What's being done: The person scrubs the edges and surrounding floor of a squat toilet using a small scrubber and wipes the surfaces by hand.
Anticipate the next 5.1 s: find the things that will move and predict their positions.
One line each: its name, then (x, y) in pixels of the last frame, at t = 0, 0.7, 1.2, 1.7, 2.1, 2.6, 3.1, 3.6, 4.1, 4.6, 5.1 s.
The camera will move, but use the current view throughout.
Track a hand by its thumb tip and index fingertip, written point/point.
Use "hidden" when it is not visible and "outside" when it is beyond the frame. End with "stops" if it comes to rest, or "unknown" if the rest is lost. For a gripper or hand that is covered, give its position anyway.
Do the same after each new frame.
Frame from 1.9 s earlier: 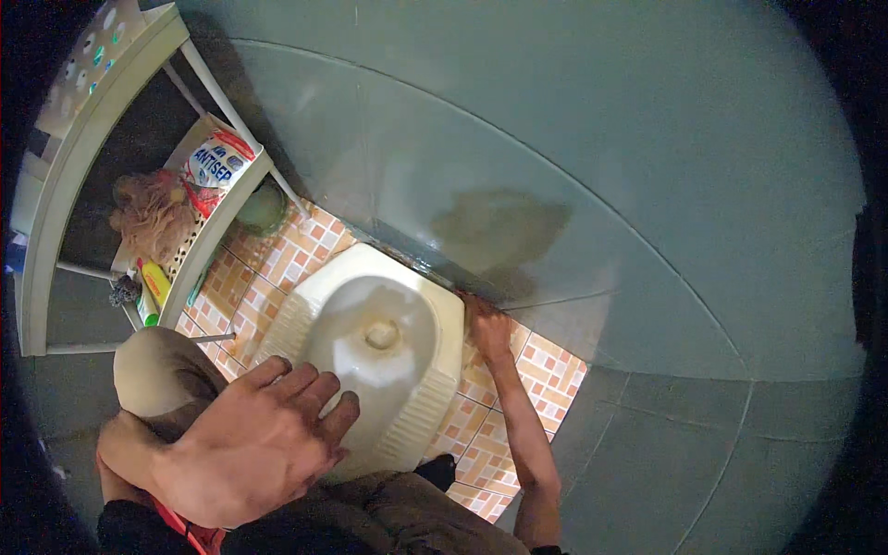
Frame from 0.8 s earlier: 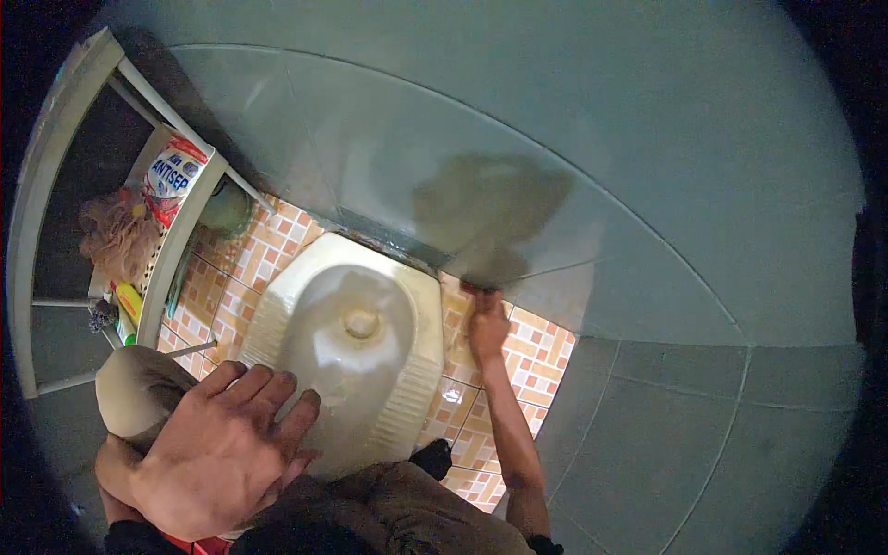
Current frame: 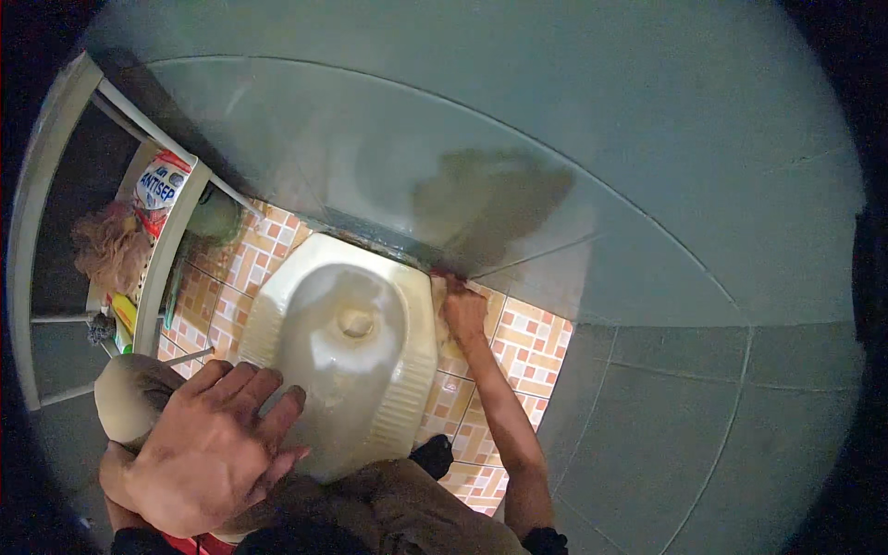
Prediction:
small reddish-brown scrubbing pad: (445, 275) (482, 287) (493, 292) (469, 282) (471, 283) (482, 287) (492, 287) (451, 277) (514, 298) (481, 299) (502, 310)
right hand: (450, 287)/(449, 279) (486, 302)/(487, 299) (495, 309)/(497, 298) (471, 295)/(472, 288) (479, 301)/(480, 291) (485, 303)/(484, 289) (486, 306)/(492, 293) (449, 291)/(451, 288) (513, 312)/(515, 300) (485, 314)/(482, 298) (496, 321)/(500, 306)

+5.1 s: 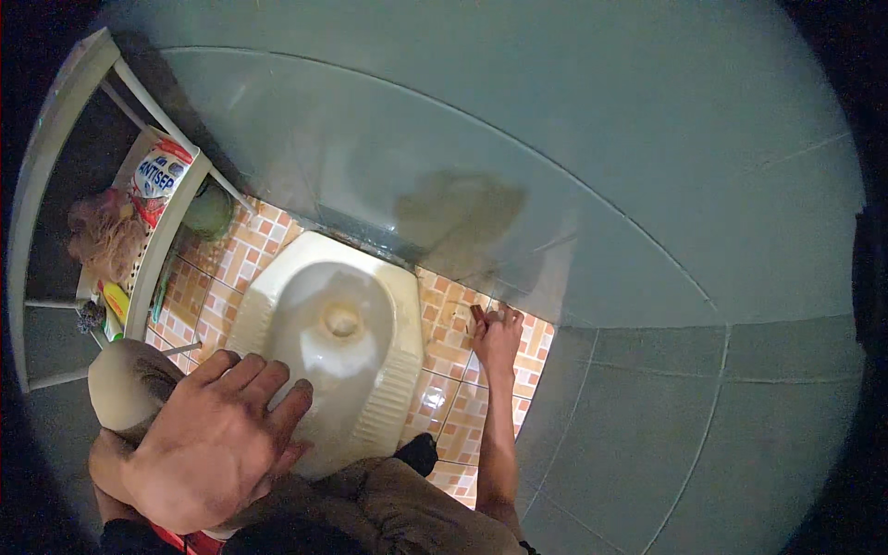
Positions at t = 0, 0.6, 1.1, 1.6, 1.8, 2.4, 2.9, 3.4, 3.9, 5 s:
small reddish-brown scrubbing pad: (488, 314) (437, 283) (434, 392) (424, 284) (428, 308) (433, 329) (419, 348) (419, 290) (423, 313) (425, 330)
left hand: (299, 449)/(295, 392) (298, 450)/(296, 392) (298, 450)/(297, 389) (297, 446)/(296, 385) (297, 443)/(296, 387) (271, 415)/(283, 352) (245, 410)/(263, 336) (271, 406)/(286, 353) (276, 419)/(288, 363) (291, 429)/(293, 368)
right hand: (483, 324)/(487, 310) (439, 295)/(435, 281) (439, 395)/(437, 400) (430, 291)/(431, 285) (432, 319)/(434, 314) (429, 327)/(428, 329) (419, 352)/(420, 351) (420, 294)/(422, 297) (425, 323)/(431, 310) (426, 350)/(427, 340)

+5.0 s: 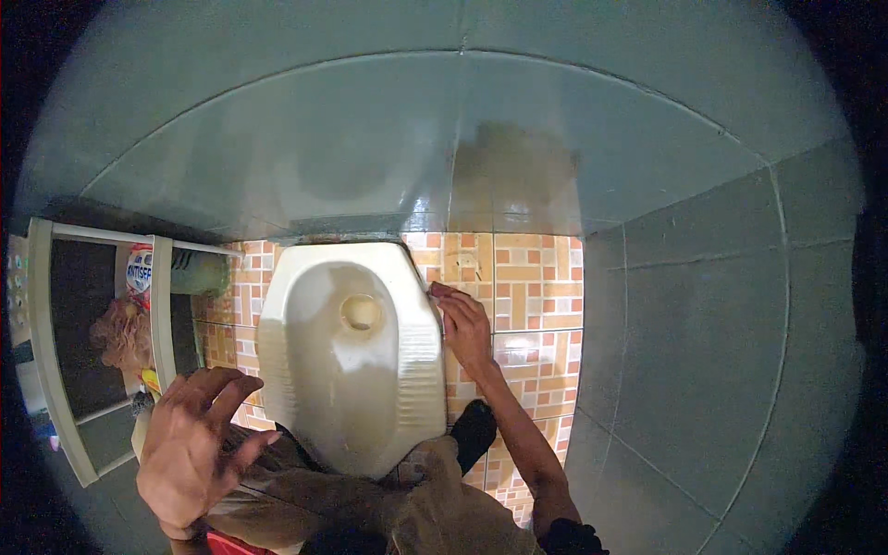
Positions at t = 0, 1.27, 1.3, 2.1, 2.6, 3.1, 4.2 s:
small reddish-brown scrubbing pad: (437, 293) (488, 296) (500, 304) (419, 248) (449, 306) (432, 268) (458, 286)
right hand: (446, 313)/(442, 303) (467, 333)/(478, 297) (479, 342)/(492, 307) (430, 286)/(420, 258) (468, 339)/(456, 300) (442, 305)/(431, 265) (456, 316)/(449, 275)

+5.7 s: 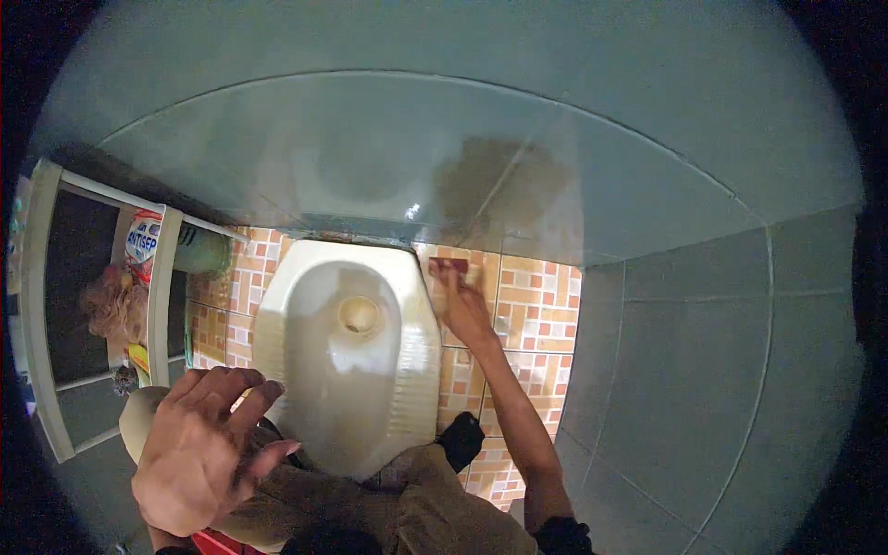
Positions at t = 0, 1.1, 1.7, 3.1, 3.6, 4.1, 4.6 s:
small reddish-brown scrubbing pad: (448, 266) (514, 266) (497, 263) (485, 264) (491, 266) (486, 268) (480, 284)
right hand: (446, 295)/(449, 262) (503, 289)/(510, 261) (486, 288)/(496, 266) (466, 288)/(483, 255) (461, 292)/(480, 260) (461, 299)/(482, 262) (461, 313)/(477, 276)

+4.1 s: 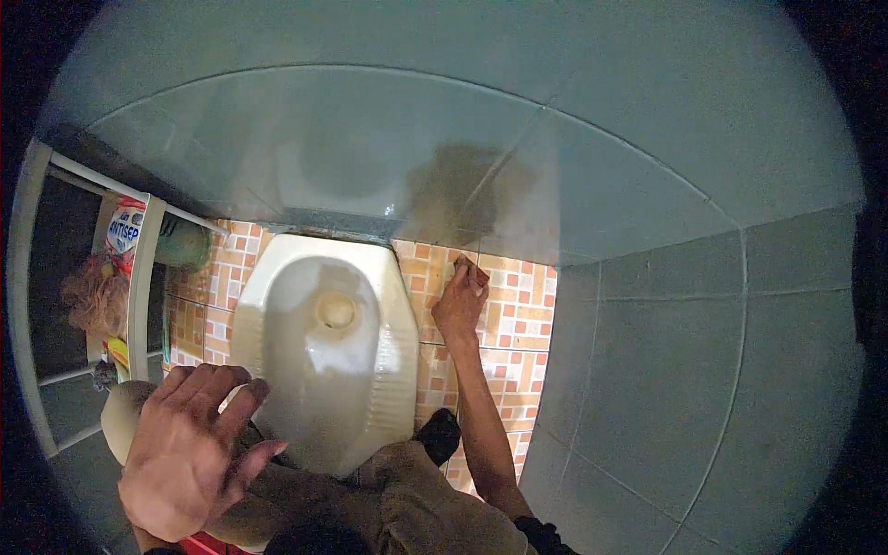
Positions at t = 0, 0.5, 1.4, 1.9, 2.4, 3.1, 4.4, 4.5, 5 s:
small reddish-brown scrubbing pad: (473, 271) (467, 286) (467, 284) (469, 270) (460, 270) (466, 269) (421, 270) (436, 261) (441, 270)
left hand: (278, 451)/(261, 392) (277, 444)/(262, 385) (278, 442)/(263, 383) (277, 444)/(260, 386) (274, 444)/(262, 385) (275, 440)/(268, 383) (282, 432)/(272, 375) (270, 440)/(258, 380) (280, 438)/(267, 378)
right hand: (448, 300)/(470, 264) (447, 313)/(464, 278) (446, 294)/(458, 269) (442, 282)/(455, 259) (433, 285)/(449, 262) (435, 281)/(453, 257) (402, 281)/(439, 267) (389, 264)/(431, 250) (398, 271)/(442, 258)

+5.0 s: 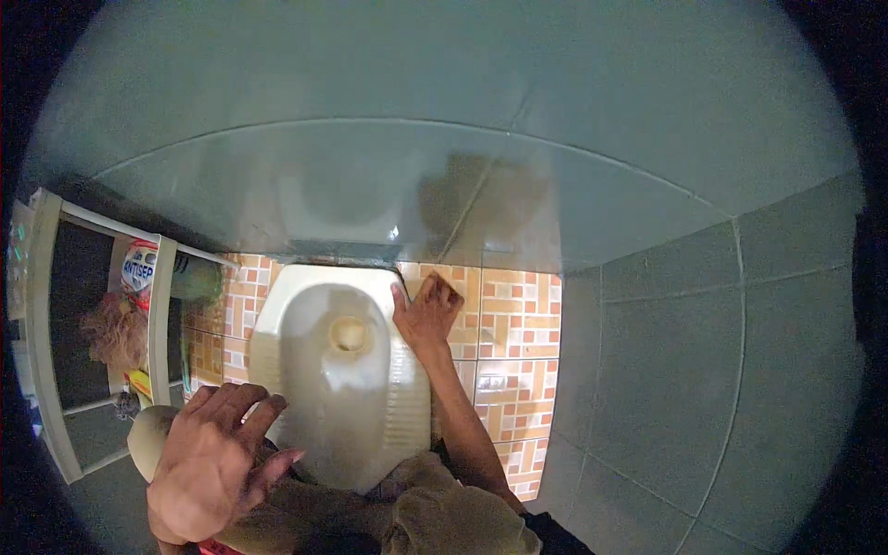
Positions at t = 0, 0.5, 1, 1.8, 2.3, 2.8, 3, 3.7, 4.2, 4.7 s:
small reddish-brown scrubbing pad: (445, 287) (447, 282) (452, 284) (438, 283) (435, 287) (441, 281) (432, 286) (437, 293) (428, 282) (436, 286)
right hand: (404, 292)/(446, 276) (409, 285)/(449, 270) (409, 288)/(448, 270) (394, 293)/(428, 274) (389, 292)/(429, 274) (390, 285)/(430, 268) (385, 286)/(425, 272) (401, 303)/(430, 283) (410, 302)/(423, 281) (416, 308)/(426, 283)

